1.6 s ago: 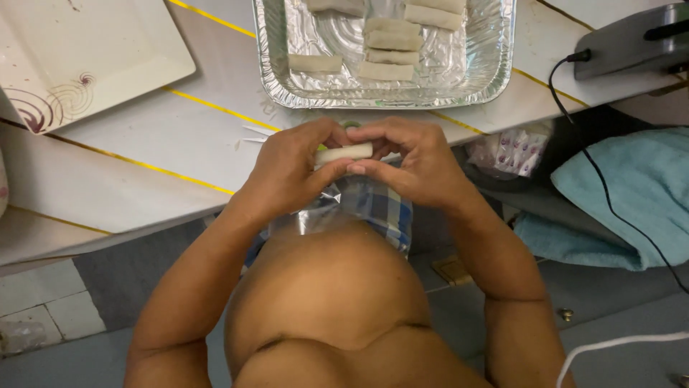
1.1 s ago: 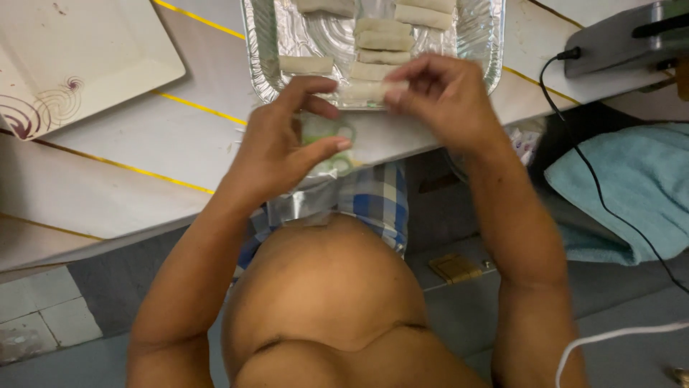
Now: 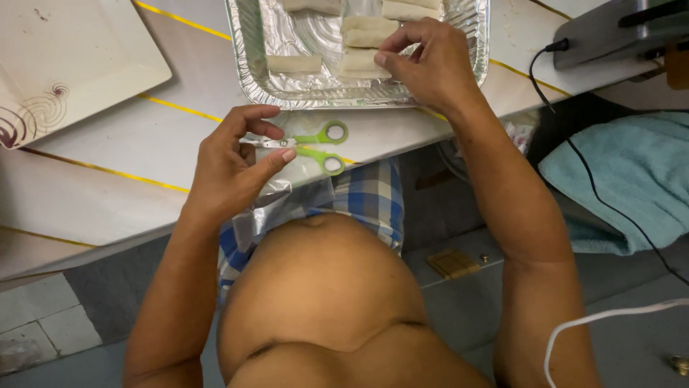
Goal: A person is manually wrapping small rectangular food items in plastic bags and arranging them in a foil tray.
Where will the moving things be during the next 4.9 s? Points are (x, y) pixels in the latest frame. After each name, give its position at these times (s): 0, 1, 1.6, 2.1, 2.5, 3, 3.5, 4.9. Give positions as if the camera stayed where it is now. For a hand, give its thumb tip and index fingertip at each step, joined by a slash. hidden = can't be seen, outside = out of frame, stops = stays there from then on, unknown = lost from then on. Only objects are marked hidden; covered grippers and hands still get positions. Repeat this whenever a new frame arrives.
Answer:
clear plastic bag: (280, 202) (262, 206) (270, 207) (270, 209) (273, 206) (270, 210) (268, 213) (292, 168)
left hand: (290, 152)/(277, 116) (268, 165)/(262, 134) (272, 182)/(271, 154) (272, 181)/(272, 155) (273, 179)/(272, 157) (272, 180)/(271, 157) (273, 179)/(271, 157) (350, 142)/(326, 128)
right hand: (377, 56)/(383, 56) (414, 28)/(407, 19) (400, 37)/(390, 25) (405, 29)/(395, 20) (409, 22)/(397, 18) (378, 74)/(373, 59) (378, 66)/(333, 75) (416, 66)/(403, 51)

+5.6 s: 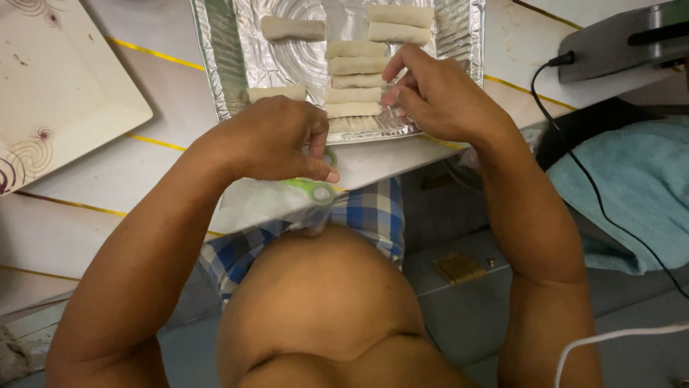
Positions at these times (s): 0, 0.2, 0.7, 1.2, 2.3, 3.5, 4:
clear plastic bag: (271, 205) (273, 205) (272, 205) (271, 206) (271, 203) (307, 175) (306, 173)
left hand: (331, 182)/(308, 160) (331, 182)/(308, 160) (329, 183)/(308, 160) (326, 183)/(306, 160) (333, 182)/(306, 157) (332, 121)/(324, 107) (339, 119)/(336, 101)
right hand: (404, 90)/(391, 84) (393, 91)/(392, 83) (395, 91)/(383, 88) (386, 100)/(378, 94) (389, 99)/(382, 93) (368, 113)/(362, 104) (373, 111)/(364, 106)

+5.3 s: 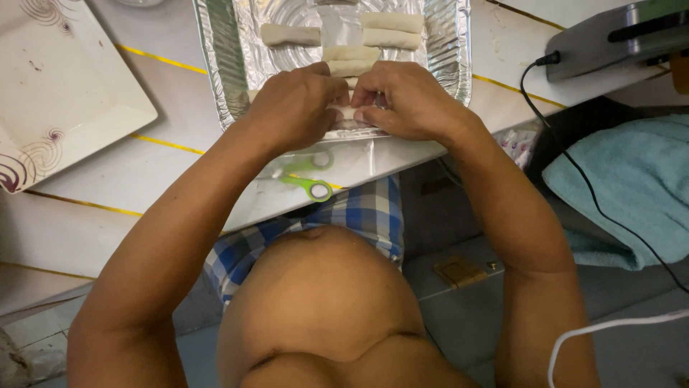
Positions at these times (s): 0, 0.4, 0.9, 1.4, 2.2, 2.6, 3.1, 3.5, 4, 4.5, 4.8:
small white spring roll: (348, 102) (347, 103) (354, 104) (335, 114) (258, 197) (207, 201) (171, 204) (165, 208) (153, 208) (159, 202) (167, 204)
clear plastic bag: (305, 170) (303, 171) (303, 171) (280, 201) (243, 264) (216, 270) (201, 275) (189, 275) (169, 274) stops
green-handled scissors: (292, 175) (292, 175) (292, 175) (292, 175) (273, 182) (264, 185) (275, 179) (271, 173) (280, 177) (261, 195) (260, 196)
left hand: (332, 117)/(339, 104) (337, 117)/(344, 104) (342, 117)/(341, 104) (319, 129)/(311, 121) (266, 211)/(259, 187) (214, 213)/(207, 194) (181, 212)/(175, 190) (177, 216)/(169, 194) (166, 214)/(161, 192) (173, 204)/(170, 181) (179, 209)/(180, 186)
right hand: (360, 115)/(356, 108) (359, 117)/(357, 109) (367, 108)/(361, 92) (354, 143)/(369, 96) (271, 197)/(282, 155) (286, 205)/(285, 182) (304, 194)/(291, 178) (300, 195)/(281, 177) (302, 214)/(287, 176) (288, 233)/(268, 196) (288, 234)/(268, 197)

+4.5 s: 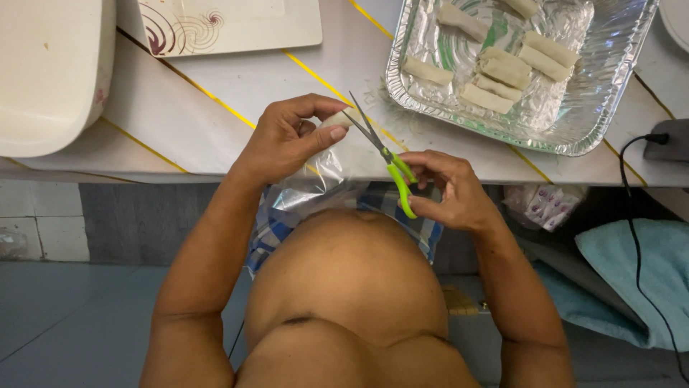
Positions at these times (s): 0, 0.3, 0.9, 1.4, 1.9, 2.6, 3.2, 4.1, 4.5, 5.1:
small white spring roll: (335, 123) (341, 128) (344, 131) (345, 131) (343, 130) (342, 130) (337, 127) (352, 131) (354, 126) (391, 140)
clear plastic bag: (307, 192) (309, 193) (311, 195) (309, 193) (308, 191) (304, 190) (303, 194) (351, 210) (345, 201) (309, 185)
green-handled scissors: (388, 156) (387, 157) (388, 160) (389, 162) (389, 161) (389, 160) (397, 143) (439, 142) stops
left hand: (345, 130)/(349, 108) (349, 136)/(355, 116) (350, 136)/(360, 126) (348, 134)/(357, 124) (349, 133)/(358, 125) (347, 133)/(355, 127) (337, 133)/(346, 121) (355, 130)/(352, 121) (362, 131)/(348, 116) (330, 122)/(321, 102)
right hand: (407, 200)/(400, 159) (406, 201)/(399, 160) (406, 200)/(400, 163) (408, 202)/(400, 163) (407, 200)/(400, 164) (411, 197)/(403, 166) (414, 177)/(421, 151) (387, 167)/(378, 146) (352, 153)/(366, 115) (388, 152)/(381, 113)

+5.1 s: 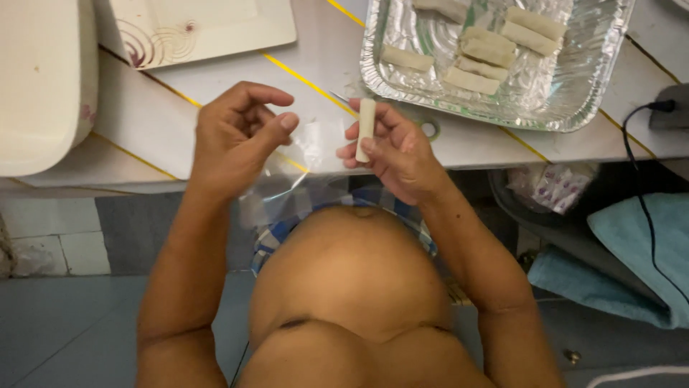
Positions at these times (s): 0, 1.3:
small white spring roll: (366, 130) (516, 62)
clear plastic bag: (283, 181) (313, 156)
left hand: (297, 116)/(288, 98) (339, 114)/(325, 96)
right hand: (362, 142)/(355, 104) (514, 75)/(509, 47)

